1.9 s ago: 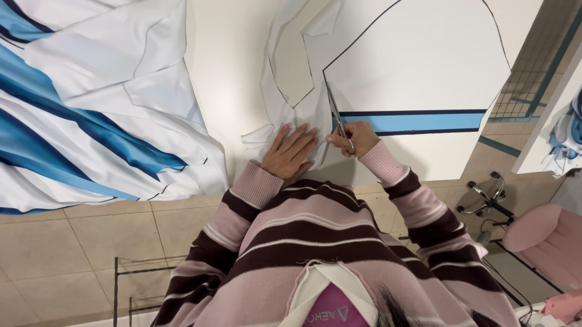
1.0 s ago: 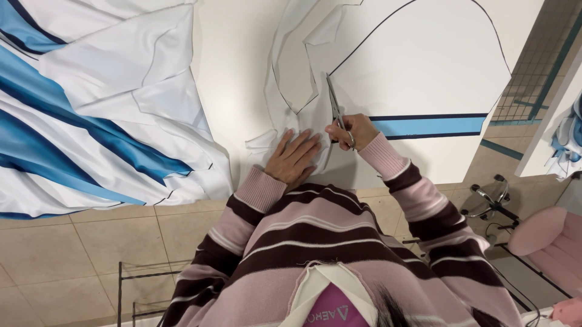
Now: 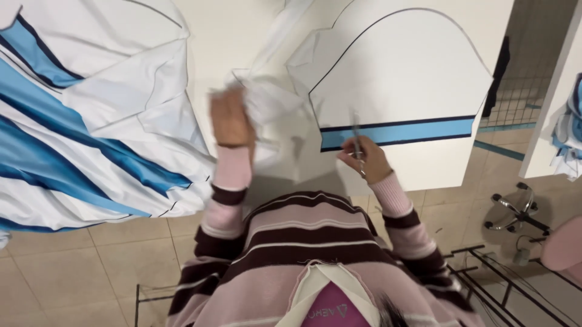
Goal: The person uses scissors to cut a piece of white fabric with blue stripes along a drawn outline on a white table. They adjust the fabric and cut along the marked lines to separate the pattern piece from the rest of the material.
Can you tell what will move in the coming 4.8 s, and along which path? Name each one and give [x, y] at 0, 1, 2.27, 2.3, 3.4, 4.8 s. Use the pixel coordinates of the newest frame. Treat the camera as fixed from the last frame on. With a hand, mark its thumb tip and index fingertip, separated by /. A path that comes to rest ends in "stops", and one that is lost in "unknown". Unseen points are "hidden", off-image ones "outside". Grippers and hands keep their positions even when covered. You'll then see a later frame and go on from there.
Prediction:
metal scissors: [358, 150] [455, 42] [344, 164] [344, 163] [345, 160] [357, 166]
white fabric piece with blue stripe: [393, 86] [399, 58] [371, 85] [372, 84] [370, 86] [373, 77]
left hand: [241, 111]/[242, 89] [354, 132]/[349, 99] [328, 157]/[322, 127] [328, 157]/[321, 127] [326, 154]/[317, 124] [323, 156]/[321, 125]
right hand: [339, 157]/[347, 150] [429, 56]/[477, 25] [338, 176]/[338, 178] [337, 174]/[338, 176] [332, 174]/[341, 179] [346, 177]/[352, 173]

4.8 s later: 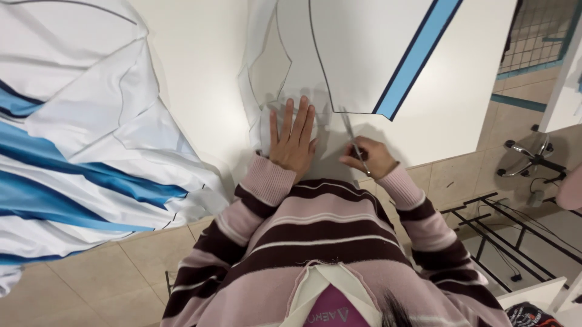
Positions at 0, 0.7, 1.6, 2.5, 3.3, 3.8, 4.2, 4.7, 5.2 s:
metal scissors: [355, 145] [371, 168] [346, 146] [349, 147] [347, 139] [348, 139] [345, 133] [345, 129] [341, 123]
white fabric piece with blue stripe: [366, 44] [359, 75] [360, 73] [363, 72] [364, 71] [365, 71] [367, 71] [368, 68] [368, 66]
left hand: [315, 140]/[310, 107] [319, 150]/[319, 141] [319, 150]/[322, 145] [320, 150]/[323, 145] [317, 151]/[322, 146] [318, 151]/[323, 148] stops
right hand: [343, 158]/[350, 153] [360, 180]/[368, 159] [338, 161]/[341, 161] [340, 163]/[347, 163] [337, 156]/[343, 156] [340, 156]/[345, 158] [334, 148]/[343, 151] [335, 149]/[347, 152] [329, 141]/[338, 143]

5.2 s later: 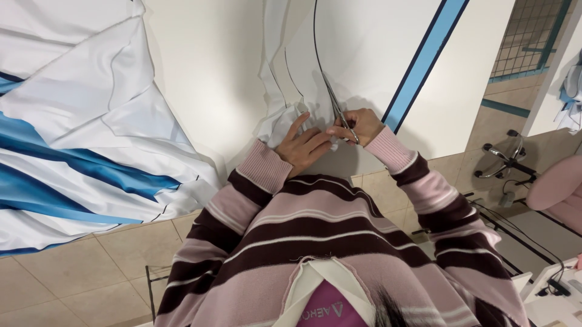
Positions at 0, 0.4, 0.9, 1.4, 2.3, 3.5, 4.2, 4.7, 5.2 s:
metal scissors: [341, 114] [341, 113] [338, 107] [339, 106] [396, 152] [348, 144] [344, 136] [345, 134] [342, 129]
white fabric piece with blue stripe: [372, 55] [372, 55] [373, 53] [377, 50] [381, 74] [381, 80] [383, 77] stops
left hand: [320, 144]/[327, 140] [322, 144]/[326, 140] [323, 144]/[328, 142] [323, 146]/[327, 143] [318, 154]/[322, 125] [317, 144]/[323, 139] [318, 148]/[326, 140] stops
right hand: [328, 133]/[337, 135] [329, 132]/[339, 136] [325, 124]/[335, 128] [326, 123]/[337, 129] [377, 163]/[396, 143] [340, 161]/[344, 160] [333, 152]/[338, 151] [335, 153]/[345, 156] [329, 145]/[338, 147]

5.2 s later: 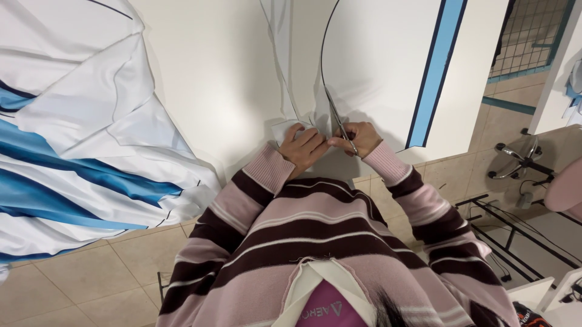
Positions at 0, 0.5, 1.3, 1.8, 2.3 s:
metal scissors: [342, 126] [341, 123] [337, 118] [333, 107] [333, 106]
right hand: [329, 143]/[339, 145] [329, 141]/[340, 147] [323, 132]/[334, 140] [321, 119]/[327, 129] [319, 118]/[329, 129]

